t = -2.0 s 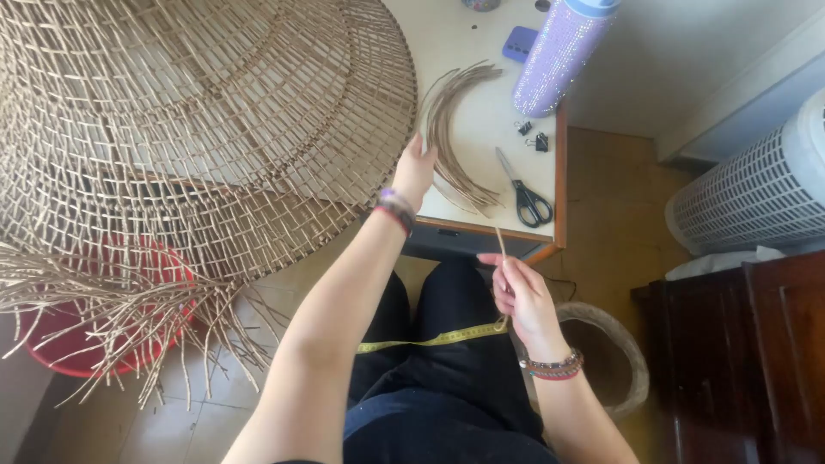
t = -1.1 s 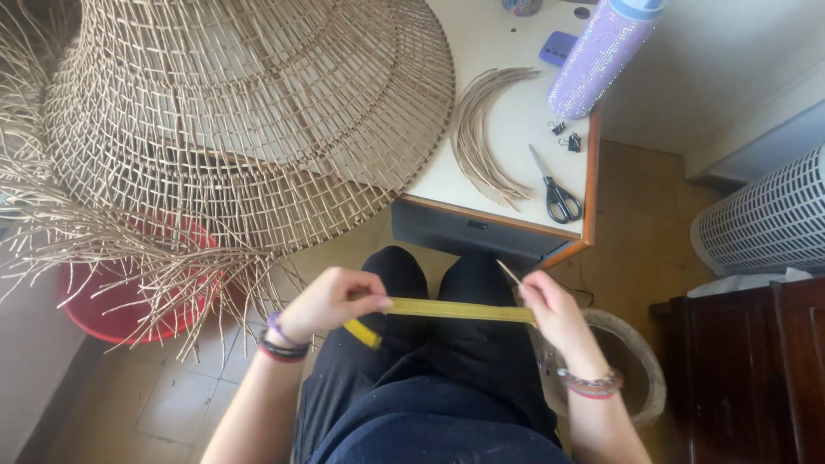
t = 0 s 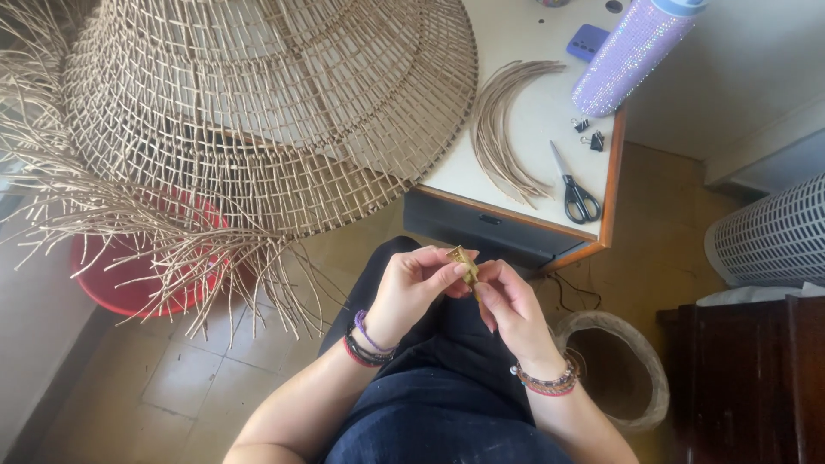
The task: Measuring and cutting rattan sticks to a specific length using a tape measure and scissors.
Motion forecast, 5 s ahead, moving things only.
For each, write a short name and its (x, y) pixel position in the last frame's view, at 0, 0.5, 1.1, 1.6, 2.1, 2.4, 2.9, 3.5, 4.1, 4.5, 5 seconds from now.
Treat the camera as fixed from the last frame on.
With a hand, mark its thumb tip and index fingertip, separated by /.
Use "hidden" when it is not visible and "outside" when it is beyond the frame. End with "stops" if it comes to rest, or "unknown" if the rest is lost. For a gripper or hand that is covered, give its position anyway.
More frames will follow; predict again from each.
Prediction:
yellow tape measure: (465, 266) (474, 268) (476, 262) (447, 239) (446, 236) (448, 239) (449, 245) (447, 260) (427, 298) (486, 309) (395, 329)
thin bunch of rattan strands: (472, 272) (482, 270) (477, 269) (443, 243) (432, 241) (430, 245) (424, 247) (420, 255) (406, 281) (390, 293) (400, 321)
left hand: (473, 266)/(472, 263) (475, 265)/(472, 252) (479, 257)/(475, 257) (359, 174)/(366, 176) (307, 176)/(314, 179) (295, 182)/(302, 186) (278, 194)/(283, 197) (274, 196)/(278, 195) (504, 312)/(492, 314) (472, 309)/(463, 320) (395, 323)/(389, 329)
right hand: (482, 283)/(473, 291) (494, 281)/(489, 295) (481, 279)/(476, 285) (532, 294)/(521, 283) (553, 292)/(544, 292) (564, 295)/(554, 297) (575, 304)/(563, 304) (554, 307)/(545, 309) (511, 312)/(508, 315) (486, 311)/(479, 314) (413, 319)/(407, 318)

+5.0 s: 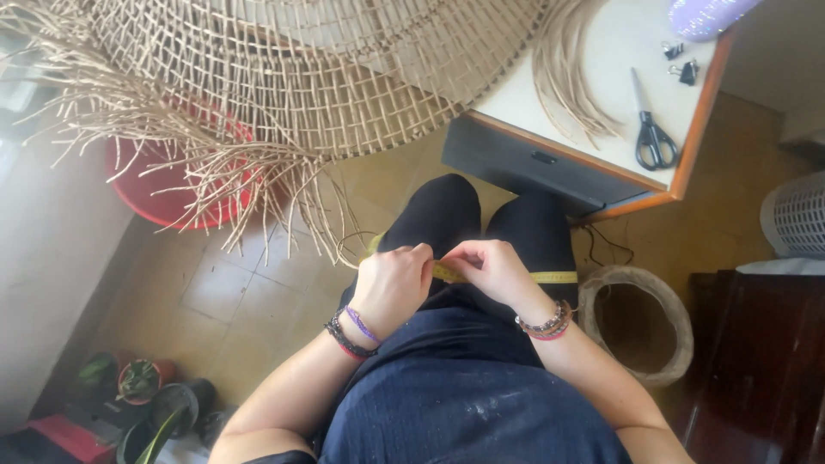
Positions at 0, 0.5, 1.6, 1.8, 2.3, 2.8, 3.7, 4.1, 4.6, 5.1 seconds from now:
yellow tape measure: (445, 272) (558, 246) stops
black-handled scissors: (648, 126) (648, 126) (563, 276) (553, 254) (556, 246) (630, 131) (658, 121) stops
thin bunch of rattan strands: (434, 262) (464, 231) (528, 195) (531, 218) (541, 228) (547, 209) (535, 198) (521, 199) (477, 207) (454, 252)
left hand: (428, 264)/(422, 269) (456, 225)/(457, 228) (515, 199)/(521, 212) (531, 219)/(534, 232) (543, 235)/(531, 258) (545, 216)/(537, 238) (549, 191)/(552, 194) (520, 161)/(532, 165) (355, 98)/(369, 94) (561, 236)/(555, 250)
right hand: (447, 261)/(441, 259) (474, 228)/(470, 225) (556, 324)/(552, 295) (531, 301)/(529, 261) (531, 278)/(535, 278) (626, 158)/(645, 145) (536, 225)/(510, 229) (535, 227)/(516, 235) (583, 256)/(571, 266) (577, 224)/(575, 231)

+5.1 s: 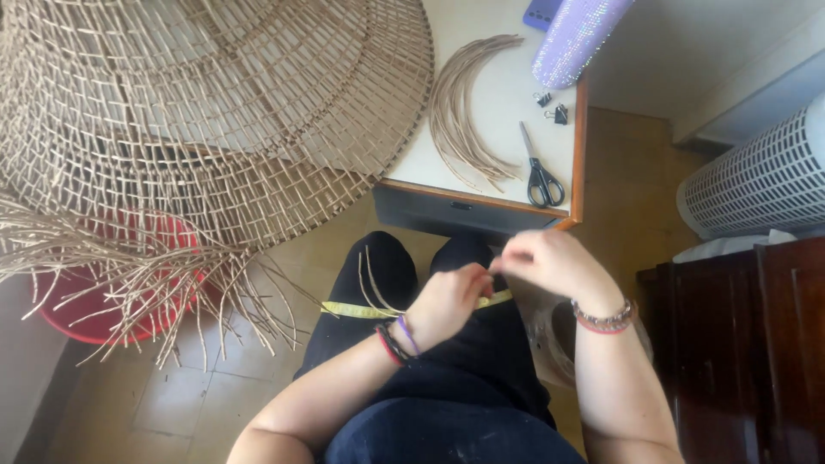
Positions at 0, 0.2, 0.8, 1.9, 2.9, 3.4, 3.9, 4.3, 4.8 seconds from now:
black-handled scissors: (536, 169) (537, 165) (538, 249) (481, 295) (542, 170) stops
thin bunch of rattan strands: (397, 311) (448, 269) (419, 256) (448, 296) (437, 244) (451, 244) (376, 234) (479, 303) (455, 256)
left hand: (490, 278)/(489, 290) (468, 263)/(471, 282) (422, 257)/(430, 276) (449, 302)/(442, 326) (435, 244)/(456, 255) (451, 243)/(470, 247) (253, 195)/(278, 187) (479, 285)/(474, 226) (457, 261)/(458, 278)
right hand: (501, 264)/(503, 270) (537, 193)/(547, 179) (523, 279)/(528, 250) (478, 330)/(474, 321) (499, 253)/(482, 264) (456, 261)/(446, 278) (499, 278)/(495, 301) (494, 298)/(502, 310) (547, 193)/(557, 176)

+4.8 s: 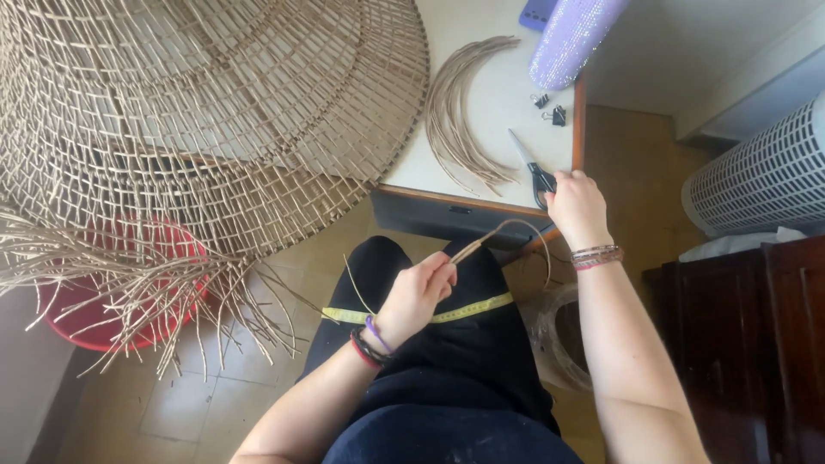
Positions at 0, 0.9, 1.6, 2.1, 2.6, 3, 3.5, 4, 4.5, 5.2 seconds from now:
black-handled scissors: (536, 173) (490, 292) (539, 180) (538, 171) (538, 171) (538, 171) (538, 171) (536, 167) (545, 206) (476, 284)
thin bunch of rattan strands: (451, 262) (448, 291) (451, 282) (435, 249) (441, 243) (407, 244) (434, 294) (454, 257) (419, 243) (439, 278)
left hand: (453, 266)/(454, 284) (444, 297)/(446, 307) (451, 286)/(457, 303) (434, 253)/(444, 277) (440, 246)/(459, 253) (331, 173)/(357, 180) (379, 234)/(335, 195) (458, 260)/(455, 273) (421, 246)/(425, 259) (441, 276)/(440, 302)
right hand: (545, 195)/(555, 178) (483, 342)/(477, 311) (532, 208)/(549, 189) (464, 266)/(459, 267) (452, 266)/(443, 291) (441, 269)/(439, 295) (496, 296)/(495, 308) (547, 185)/(556, 169) (523, 234)/(535, 218) (463, 315)/(461, 287)

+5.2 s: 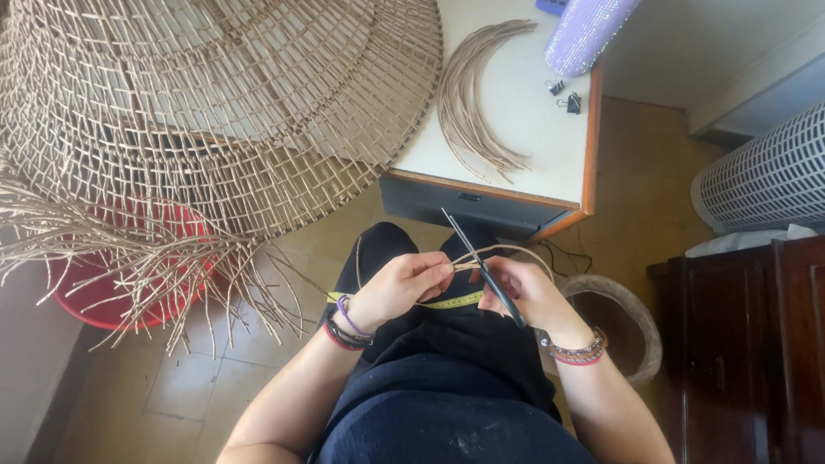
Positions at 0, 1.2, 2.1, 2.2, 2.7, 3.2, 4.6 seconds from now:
black-handled scissors: (486, 273) (555, 160) (555, 160) (555, 160) (555, 160) (555, 160) (494, 265)
thin bunch of rattan strands: (447, 268) (431, 258) (435, 248) (430, 240) (407, 240) (411, 297) (451, 263)
left hand: (449, 266)/(449, 291) (451, 239)/(457, 264) (423, 214)/(441, 222) (413, 197)/(432, 209) (307, 168)/(335, 174) (497, 272)/(489, 254) (453, 262)/(449, 284)
right hand: (471, 305)/(469, 278) (513, 207)/(489, 214) (442, 255)/(443, 250) (432, 258)/(422, 250) (501, 270)/(504, 297) (494, 255)/(503, 270) (480, 293)/(479, 276)

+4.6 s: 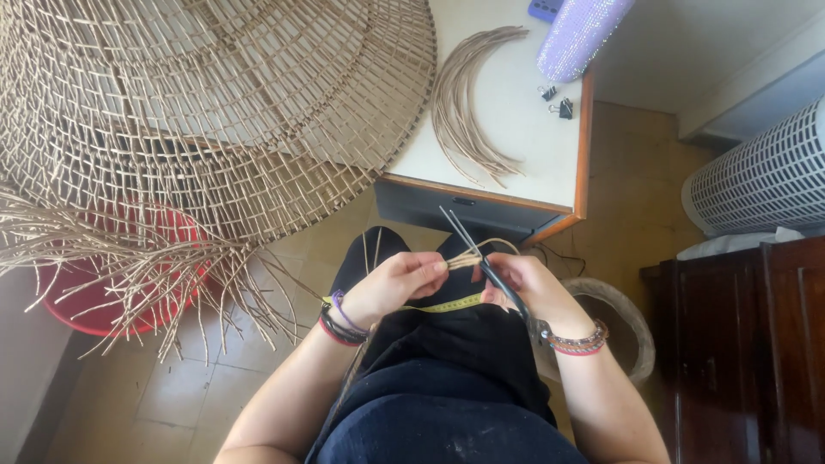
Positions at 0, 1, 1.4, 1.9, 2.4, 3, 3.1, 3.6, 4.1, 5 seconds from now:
black-handled scissors: (487, 268) (550, 162) (545, 162) (545, 162) (545, 162) (545, 162) (545, 162) (543, 160) (544, 275) (529, 243)
thin bunch of rattan strands: (445, 266) (448, 255) (429, 249) (445, 228) (432, 230) (465, 301) (420, 288) (450, 242) (435, 244) (438, 268)
left hand: (448, 265)/(443, 287) (456, 252)/(456, 275) (440, 226)/(450, 250) (441, 219)/(462, 228) (379, 153)/(404, 165) (469, 248)/(470, 212) (505, 320)/(504, 239) (459, 244)/(460, 256) (438, 243)/(442, 263) (447, 267)/(449, 289)
right hand: (474, 296)/(473, 279) (549, 186)/(565, 173) (491, 244)/(479, 265) (454, 239)/(449, 249) (443, 249)/(442, 272) (487, 296)/(502, 311) (492, 302)/(505, 303) (543, 188)/(561, 177) (545, 311)/(532, 294) (509, 260)/(508, 249)

